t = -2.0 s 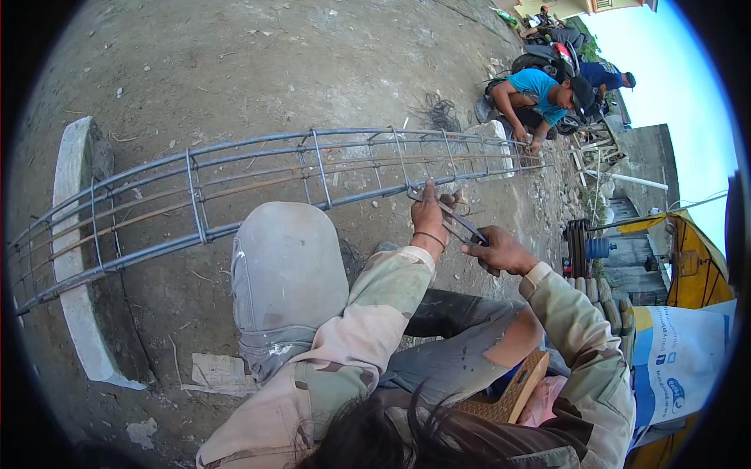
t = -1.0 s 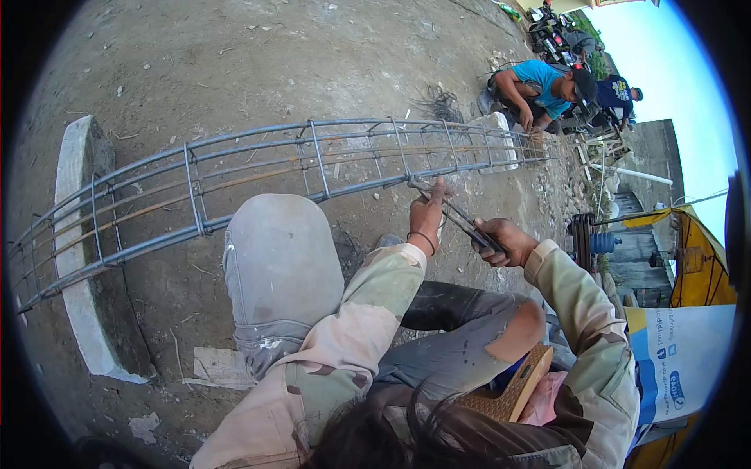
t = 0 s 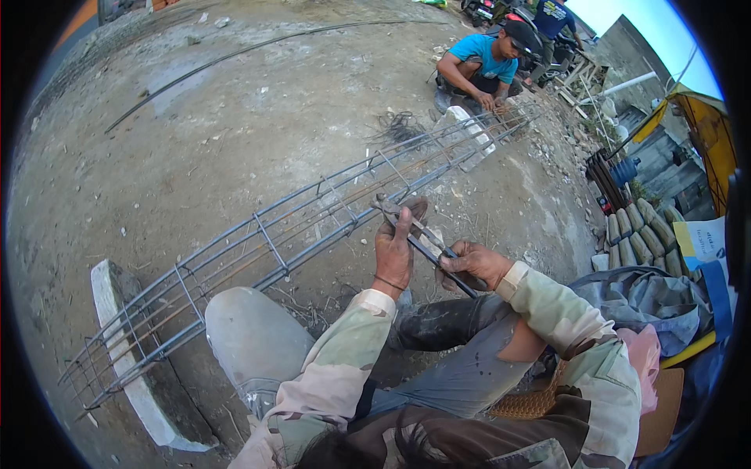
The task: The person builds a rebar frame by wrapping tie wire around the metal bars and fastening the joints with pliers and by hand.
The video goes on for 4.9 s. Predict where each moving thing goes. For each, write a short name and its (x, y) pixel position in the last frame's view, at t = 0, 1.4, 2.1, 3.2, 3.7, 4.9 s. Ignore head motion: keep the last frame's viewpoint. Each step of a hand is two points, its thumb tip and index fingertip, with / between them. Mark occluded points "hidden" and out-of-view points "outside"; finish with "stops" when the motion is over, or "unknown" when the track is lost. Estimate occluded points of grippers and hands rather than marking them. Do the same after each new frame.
metal pliers: (426, 243) (460, 257) (451, 281) stops
small bundle of tie wires: (415, 213) (380, 227) (394, 250) (338, 252) (294, 220) (314, 200)
single tie wire strand: hidden hidden (397, 198) (334, 214) (344, 202) (313, 184)
left hand: (405, 212)/(418, 206) (371, 202)/(387, 210) (386, 222)/(400, 232) (349, 251)/(341, 239) (292, 218)/(296, 219) (320, 193)/(318, 193)
right hand: (440, 261)/(439, 277) (459, 271)/(466, 270) (393, 222)/(388, 218) (329, 228)/(331, 228) (389, 171)/(384, 175) (310, 184)/(313, 182)

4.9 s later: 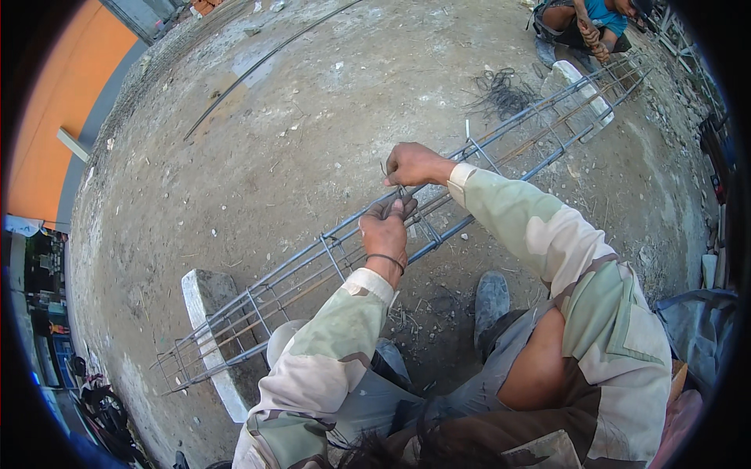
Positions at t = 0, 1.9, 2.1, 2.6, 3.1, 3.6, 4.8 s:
small bundle of tie wires: (393, 208) (384, 173) (402, 189) (401, 184) (381, 174) (359, 170) (387, 172)
single tie wire strand: (393, 186) (398, 168) (405, 185) (410, 180) (399, 180) (381, 174) (385, 158)
left hand: (399, 201)/(399, 198) (388, 169)/(396, 163) (397, 195)/(392, 178) (408, 195)/(393, 188) (393, 183)/(387, 179) (369, 161)/(368, 167) (392, 161)/(386, 171)
right hand: (390, 185)/(396, 180) (417, 188)/(404, 165) (413, 185)/(410, 174) (405, 178)/(408, 170) (405, 172)/(401, 170) (402, 180)/(396, 162) (409, 172)/(399, 152)

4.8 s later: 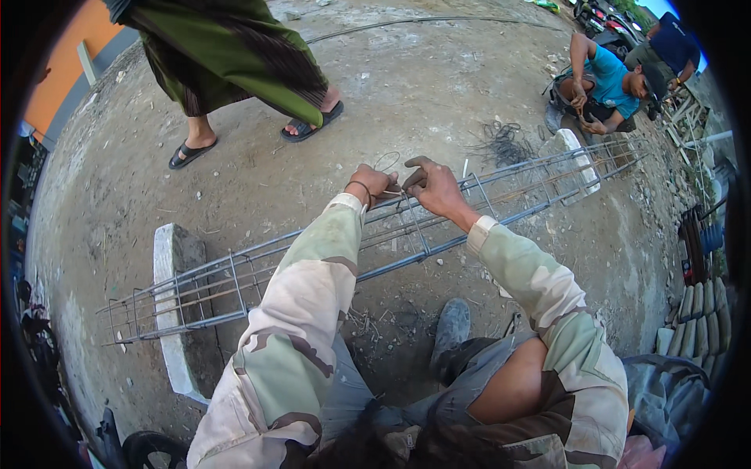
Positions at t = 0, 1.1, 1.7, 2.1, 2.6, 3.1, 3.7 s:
metal pliers: (513, 325) (513, 325) (513, 325) (513, 325) (513, 325) (513, 325) (517, 107)
small bundle of tie wires: (388, 184) (391, 152) (384, 185) (379, 208) (373, 237) (447, 253) hidden
single tie wire strand: (393, 170) hidden hidden hidden (418, 183) stops
left hand: (396, 175)/(388, 183) (405, 161)/(400, 157) (457, 212)/(448, 205) (428, 213)/(433, 216) (374, 219)/(379, 201) (449, 254)/(456, 245) (435, 181)/(440, 188)
right hand: (414, 188)/(409, 168) (411, 187)/(397, 176) (423, 174)/(418, 166) (396, 187)/(384, 177) (507, 343)/(515, 347) (509, 342)/(512, 346) (536, 132)/(548, 132)

